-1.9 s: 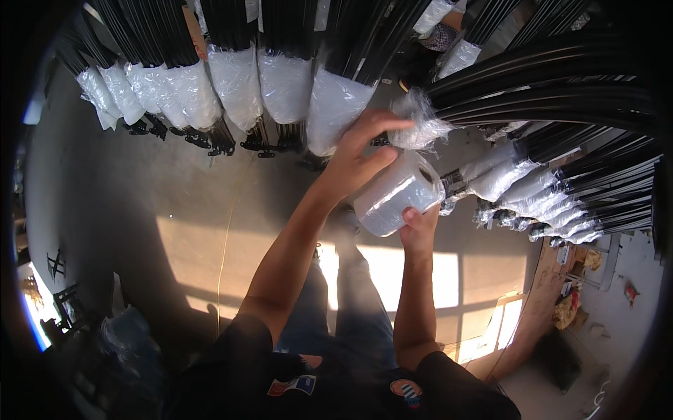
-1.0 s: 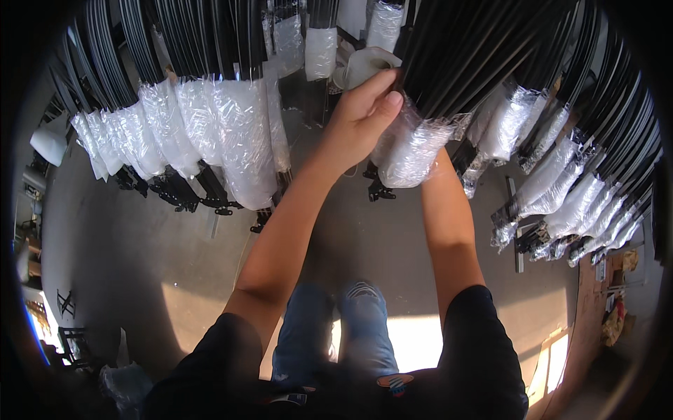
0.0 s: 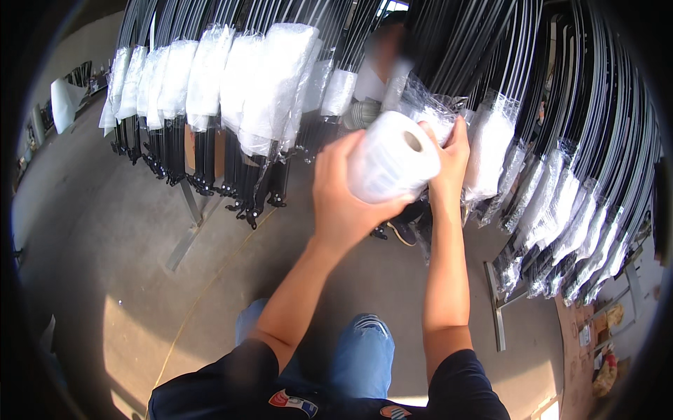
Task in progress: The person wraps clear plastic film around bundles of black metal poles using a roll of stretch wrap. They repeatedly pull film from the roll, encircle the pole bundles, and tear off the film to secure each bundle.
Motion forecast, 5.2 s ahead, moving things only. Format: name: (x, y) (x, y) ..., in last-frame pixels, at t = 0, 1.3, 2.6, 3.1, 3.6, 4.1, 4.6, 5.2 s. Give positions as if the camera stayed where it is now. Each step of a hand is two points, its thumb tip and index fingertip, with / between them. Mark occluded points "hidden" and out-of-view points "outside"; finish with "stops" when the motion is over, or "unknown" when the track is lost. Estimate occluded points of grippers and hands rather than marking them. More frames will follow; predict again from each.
roll of clear stretch wrap: (392, 159) hidden (381, 218) (428, 232) (389, 189) (358, 158) (373, 240) (417, 266)
bundle of black metal poles: (433, 100) (427, 133) (396, 130) (423, 150) (429, 148) (413, 150) (407, 151) (438, 159)
left hand: (398, 194)/(360, 133) (407, 93)/(427, 118) (389, 250)/(360, 198) (423, 165)/(415, 136) (419, 176)/(405, 132) (368, 165)/(357, 142) (372, 269)/(354, 219) (403, 207)/(394, 183)
right hand: (428, 126)/(442, 113) (422, 146)/(422, 135) (380, 237)/(417, 200) (408, 248)/(451, 210) (402, 150)/(391, 144) (381, 193)/(407, 175) (382, 257)/(405, 219) (441, 279)/(421, 233)

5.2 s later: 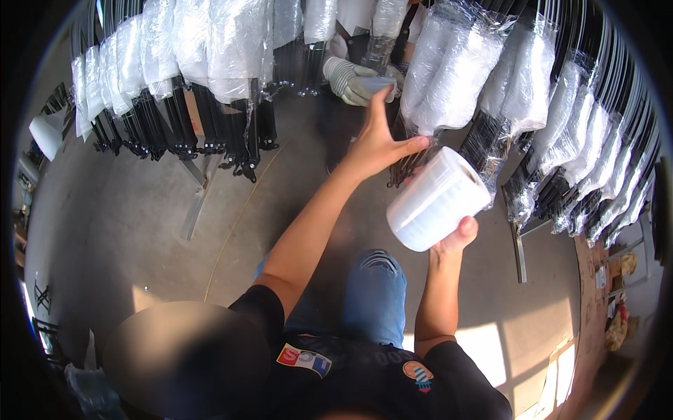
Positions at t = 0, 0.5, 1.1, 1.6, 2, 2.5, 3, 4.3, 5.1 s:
roll of clear stretch wrap: (437, 199) (398, 192) (355, 185) (378, 206) (415, 225) (391, 203) (375, 188) (468, 175) (455, 173)
bundle of black metal poles: (450, 76) (439, 92) (442, 87) (442, 87) (455, 90) (497, 123) (473, 118) (451, 115) (434, 114)
left hand: (415, 132)/(401, 106) (411, 148)/(412, 121) (350, 195)/(356, 154) (383, 238)/(369, 169) (425, 154)/(411, 102) (465, 215)/(465, 163) (428, 197)/(436, 155) (402, 189)/(416, 164) (423, 180)/(399, 147)
right hand: (467, 216)/(439, 161) (407, 120)/(395, 110) (370, 149)/(328, 162) (363, 238)/(411, 197) (395, 247)/(447, 191) (440, 185)/(445, 156) (413, 155)/(388, 139) (493, 200)/(464, 164) (479, 200)/(479, 186)

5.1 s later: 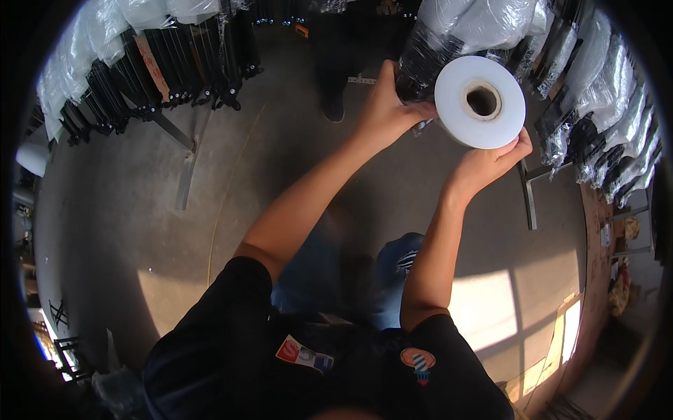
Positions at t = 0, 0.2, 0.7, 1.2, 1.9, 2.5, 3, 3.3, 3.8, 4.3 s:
roll of clear stretch wrap: (480, 103) (462, 94) (428, 87) (389, 101) (373, 129) (387, 183) (335, 112) (356, 115) (306, 66) hidden
bundle of black metal poles: (452, 31) (445, 24) (376, 31) (364, 47) (410, 62) (410, 46) (411, 10) (411, 10) (396, 25) (379, 17)
left hand: (442, 110)/(409, 72) (427, 98)/(399, 68) (373, 90)/(369, 53) (355, 100)/(358, 67) (395, 115)/(401, 76) (392, 101)/(391, 63) (283, 123)/(272, 68) (333, 167)/(315, 77) (328, 104)/(271, 48) (350, 47)/(339, 12)
right hand: (510, 135)/(507, 120) (476, 131)/(502, 106) (396, 124)/(482, 57) (372, 78)/(380, 38) (412, 108)/(386, 99) (417, 211)/(413, 139) (347, 138)/(385, 91) (343, 138)/(386, 96) (340, 25)/(328, 44) (372, 21)/(389, 19)

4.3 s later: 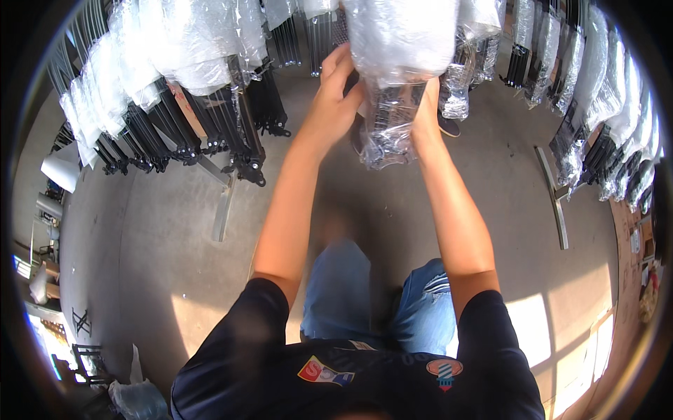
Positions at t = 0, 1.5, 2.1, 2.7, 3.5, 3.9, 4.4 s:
roll of clear stretch wrap: hidden (449, 182) (391, 226) (462, 190) hidden hidden hidden
bundle of black metal poles: (400, 58) (454, 42) (473, 27) (475, 10) hidden hidden hidden
left hand: (376, 93)/(362, 56) (450, 124)/(403, 74) (465, 117)/(453, 70) (412, 60)/(421, 67) unknown
right hand: (393, 64)/(410, 58) (494, 194)/(440, 112) (475, 267)/(374, 113) (534, 216)/(466, 115) unknown

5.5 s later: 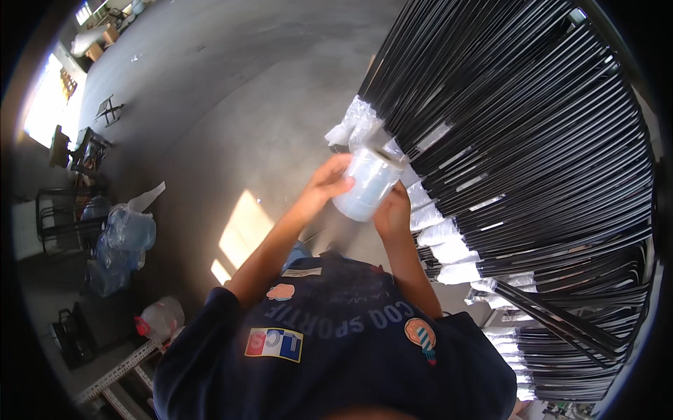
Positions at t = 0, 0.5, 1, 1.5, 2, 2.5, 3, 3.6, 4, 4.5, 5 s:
roll of clear stretch wrap: (367, 184) (358, 174) (405, 251) (460, 316) (475, 297) (483, 284) (485, 294) (478, 283) (473, 277) (465, 266) (476, 277)
bundle of black metal poles: (489, 268) (489, 268) (489, 268) (489, 268) (489, 268) (491, 256) (487, 269) (482, 288) (481, 290) (474, 289) (500, 301)
left hand: (353, 180)/(359, 158) (346, 154)/(347, 156) (401, 217)/(402, 221) (461, 304)/(460, 300) (472, 259)/(466, 258) (471, 250)/(468, 250) (467, 260)/(462, 262) (459, 285)/(458, 288) (460, 285)/(460, 285) (456, 278)/(473, 256) (469, 294)/(481, 269)
right hand: (379, 189)/(378, 163) (372, 182)/(376, 162) (413, 261)/(421, 246) (466, 332)/(463, 310) (477, 301)/(486, 292) (477, 281)/(491, 280) (476, 293)/(493, 290) (475, 306)/(483, 286) (474, 289)/(474, 276) (463, 289)/(464, 280) (468, 326)/(466, 316)

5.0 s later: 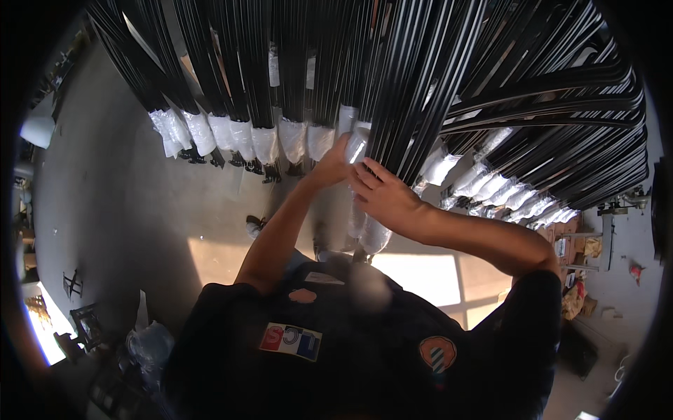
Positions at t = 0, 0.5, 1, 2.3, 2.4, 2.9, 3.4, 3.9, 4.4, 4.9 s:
roll of clear stretch wrap: (356, 146) (358, 162) (390, 230) (410, 227) (417, 220) (393, 219) (341, 195) (298, 176) (319, 168) (347, 210)
bundle of black metal poles: (397, 147) (417, 153) (420, 142) (394, 168) (390, 164) (377, 153) (368, 154) (364, 151) (377, 145) (369, 136)
left hand: (363, 168)/(357, 133) (362, 167)/(353, 147) (385, 258)/(376, 199) (429, 129)/(401, 62) (421, 128)/(397, 62) (409, 129)/(358, 77) (397, 136)/(354, 98) (310, 192)/(292, 161) (337, 192)/(301, 164) (356, 234)/(322, 196)
right hand: (380, 204)/(365, 195) (400, 200)/(393, 182) (386, 181)/(382, 168) (425, 225)/(416, 192) (429, 218)/(416, 188) (398, 217)/(404, 180) (336, 136)/(339, 130) (311, 162)/(282, 152) (361, 181)/(357, 151) (376, 194)/(382, 169)

